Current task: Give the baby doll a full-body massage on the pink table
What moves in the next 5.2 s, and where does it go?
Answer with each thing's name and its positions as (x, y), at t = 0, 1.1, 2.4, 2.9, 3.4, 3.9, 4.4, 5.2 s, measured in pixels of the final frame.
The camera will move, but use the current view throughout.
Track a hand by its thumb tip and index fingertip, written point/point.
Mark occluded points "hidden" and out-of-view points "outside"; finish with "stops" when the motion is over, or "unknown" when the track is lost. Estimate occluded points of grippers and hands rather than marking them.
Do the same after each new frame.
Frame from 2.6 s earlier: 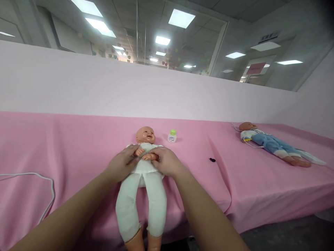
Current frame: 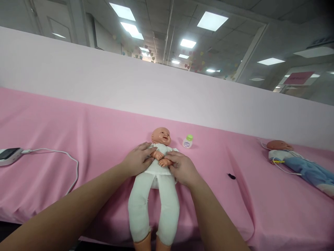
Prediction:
left hand: (152, 159)/(156, 149) (146, 148)/(147, 142) unknown
right hand: (170, 166)/(162, 158) (174, 156)/(172, 146) (190, 151)/(190, 149) (170, 162)/(163, 151) (176, 154)/(175, 145) unknown

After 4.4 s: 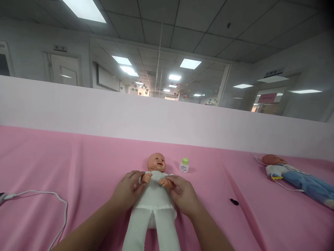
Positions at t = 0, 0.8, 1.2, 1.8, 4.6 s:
left hand: (143, 181)/(145, 173) (126, 167)/(125, 169) (125, 167)/(125, 169) (144, 186)/(149, 178) outside
right hand: (171, 187)/(166, 176) (187, 176)/(187, 175) (189, 173)/(190, 172) (170, 192)/(159, 182) (186, 176)/(186, 173)

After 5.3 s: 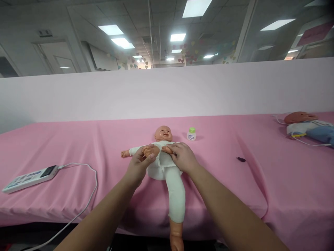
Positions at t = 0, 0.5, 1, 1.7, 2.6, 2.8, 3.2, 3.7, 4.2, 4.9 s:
left hand: (154, 154)/(154, 147) (143, 195)/(143, 177) (141, 239)/(138, 213) (159, 172)/(157, 157) (139, 237)/(140, 216) (141, 238)/(141, 217) (147, 201)/(151, 182) (156, 180)/(154, 163) (136, 227)/(137, 203) (150, 182)/(150, 166)
right hand: (172, 153)/(166, 146) (180, 146)/(180, 140) (191, 141)/(194, 140) (168, 155)/(161, 149) (193, 142)/(194, 141) (194, 140)/(194, 140) (171, 151)/(167, 143) (169, 152)/(168, 145) (193, 144)/(196, 142) (168, 150)/(167, 146)

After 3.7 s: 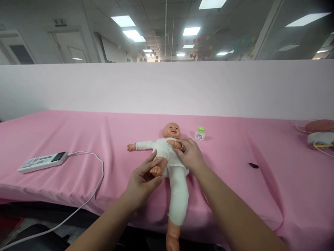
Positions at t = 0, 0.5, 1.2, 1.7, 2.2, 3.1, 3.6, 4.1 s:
left hand: (163, 177)/(161, 159) (140, 222)/(142, 197) (157, 178)/(158, 162) (153, 190)/(153, 171) (148, 228)/(146, 205) (163, 178)/(159, 160) (155, 229)/(153, 204) (152, 226)/(150, 201)
right hand: (176, 149)/(176, 142) (201, 144)/(204, 142) (176, 148)/(174, 143) (179, 146)/(179, 142) (202, 141)/(202, 145) (171, 154)/(168, 150) (195, 138)/(200, 134) (199, 139)/(206, 137)

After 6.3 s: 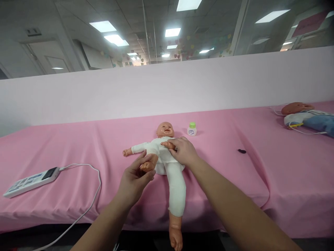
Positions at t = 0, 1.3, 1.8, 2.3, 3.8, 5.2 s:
left hand: (154, 170)/(151, 156) (140, 170)/(142, 165) (133, 152)/(125, 151) (133, 147)/(125, 143) (136, 135)/(140, 138) (157, 143)/(157, 136)
right hand: (170, 149)/(166, 143) (204, 157)/(207, 150) (183, 237)/(189, 202) (184, 229)/(188, 205) (181, 194)/(181, 175) (175, 168)/(177, 153)

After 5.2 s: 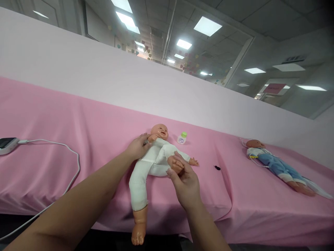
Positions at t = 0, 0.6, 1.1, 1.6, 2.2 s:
left hand: (151, 143)/(151, 135) (135, 131)/(136, 134) (158, 148)/(161, 139) (152, 140)/(151, 132) (136, 131)/(136, 134)
right hand: (170, 171)/(173, 157) (171, 222)/(169, 206) (179, 179)/(182, 165) (177, 180)/(181, 165) (170, 229)/(168, 211)

